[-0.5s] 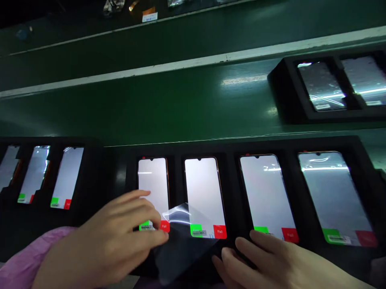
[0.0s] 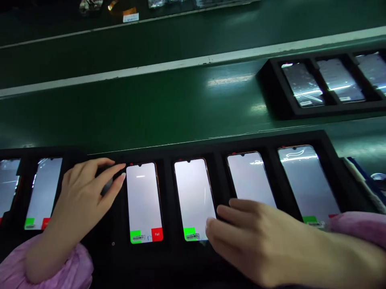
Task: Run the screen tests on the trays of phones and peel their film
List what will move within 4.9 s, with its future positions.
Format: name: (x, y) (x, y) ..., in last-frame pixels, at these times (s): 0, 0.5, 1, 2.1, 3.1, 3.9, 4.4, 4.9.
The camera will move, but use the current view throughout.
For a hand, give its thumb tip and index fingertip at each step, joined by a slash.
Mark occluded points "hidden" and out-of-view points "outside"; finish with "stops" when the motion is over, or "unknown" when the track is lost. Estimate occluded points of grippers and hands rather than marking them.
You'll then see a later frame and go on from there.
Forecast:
clear screen film with label: (195, 201) (191, 149) (190, 180) (195, 198) stops
clear screen film with label: (144, 202) (144, 202) (144, 202) (120, 228) (149, 202) (138, 183) (139, 171) (141, 160)
left hand: (122, 178)/(128, 170) (128, 173)/(128, 167) (132, 210)/(134, 209) (78, 220)/(84, 226) (100, 214)/(110, 201) (103, 222)/(111, 215) (109, 229)/(113, 218) (122, 241)/(132, 211)
right hand: (217, 227)/(221, 236) (211, 148)/(223, 141) (211, 182)/(215, 179) (165, 267)/(148, 260) (159, 215)/(158, 229) (142, 184)/(146, 185) unknown

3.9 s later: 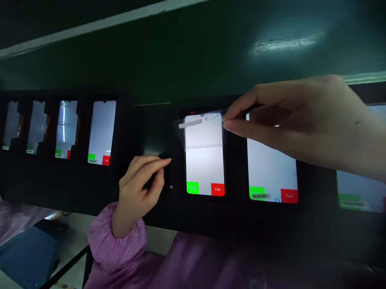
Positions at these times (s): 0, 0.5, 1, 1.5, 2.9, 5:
clear screen film with label: (202, 131) (206, 117) (209, 102) (210, 156) stops
left hand: (160, 168)/(171, 161) (163, 176)/(169, 166) (183, 187)/(189, 163) (148, 216)/(164, 199) (232, 161)/(234, 139) (248, 197)/(260, 170)

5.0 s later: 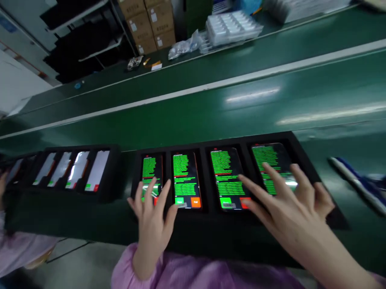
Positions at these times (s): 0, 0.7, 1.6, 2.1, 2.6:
left hand: (172, 203)/(173, 185) (149, 219)/(146, 199) (142, 191)/(140, 182) (149, 192)/(141, 181) (148, 206)/(142, 194)

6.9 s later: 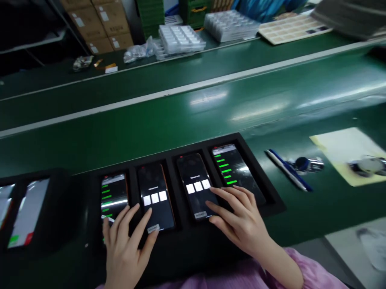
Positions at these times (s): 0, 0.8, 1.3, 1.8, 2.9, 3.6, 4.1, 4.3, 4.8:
left hand: (150, 227)/(150, 210) (161, 218)/(153, 197) (151, 230)/(139, 212) (153, 226)/(146, 208) (154, 231)/(154, 216) (154, 230)/(153, 215) (157, 228)/(155, 213) (173, 219)/(161, 199) (208, 213)/(189, 185)
right hand: (210, 212)/(207, 203) (210, 209)/(207, 204) (210, 211)/(207, 204) (207, 208)/(204, 200) (243, 179)/(229, 173) (258, 195)/(243, 189) (254, 195)/(240, 190) (253, 194)/(242, 190) (254, 193)/(245, 190)

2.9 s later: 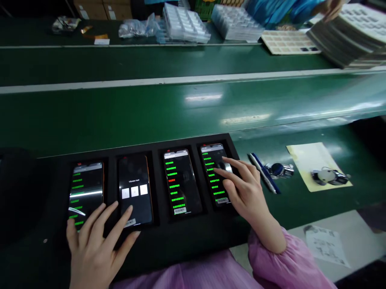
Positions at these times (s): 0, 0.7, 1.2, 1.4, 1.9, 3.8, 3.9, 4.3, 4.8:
left hand: (130, 225)/(131, 210) (129, 224)/(131, 209) (133, 223)/(132, 207) (152, 214)/(141, 192) (188, 209)/(173, 180) (195, 225)/(180, 197) (194, 218)/(178, 190) (164, 219)/(153, 196) (106, 235)/(89, 217)
right hand: (226, 178)/(214, 171) (237, 194)/(223, 188) (233, 194)/(221, 188) (232, 193)/(222, 189) (233, 192)/(225, 188) unknown

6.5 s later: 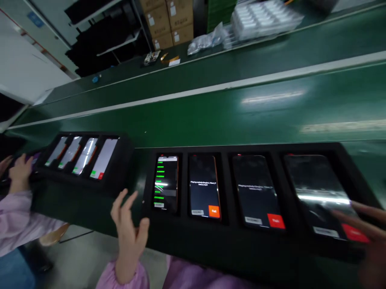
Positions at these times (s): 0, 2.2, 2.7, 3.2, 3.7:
black foam tray of four phones: (227, 189) (234, 191) (235, 195) (235, 193) (242, 193)
left hand: (147, 210)/(139, 189) (169, 148)/(163, 140) (152, 156)/(152, 151) (189, 160)/(190, 157) (198, 181)/(200, 165)

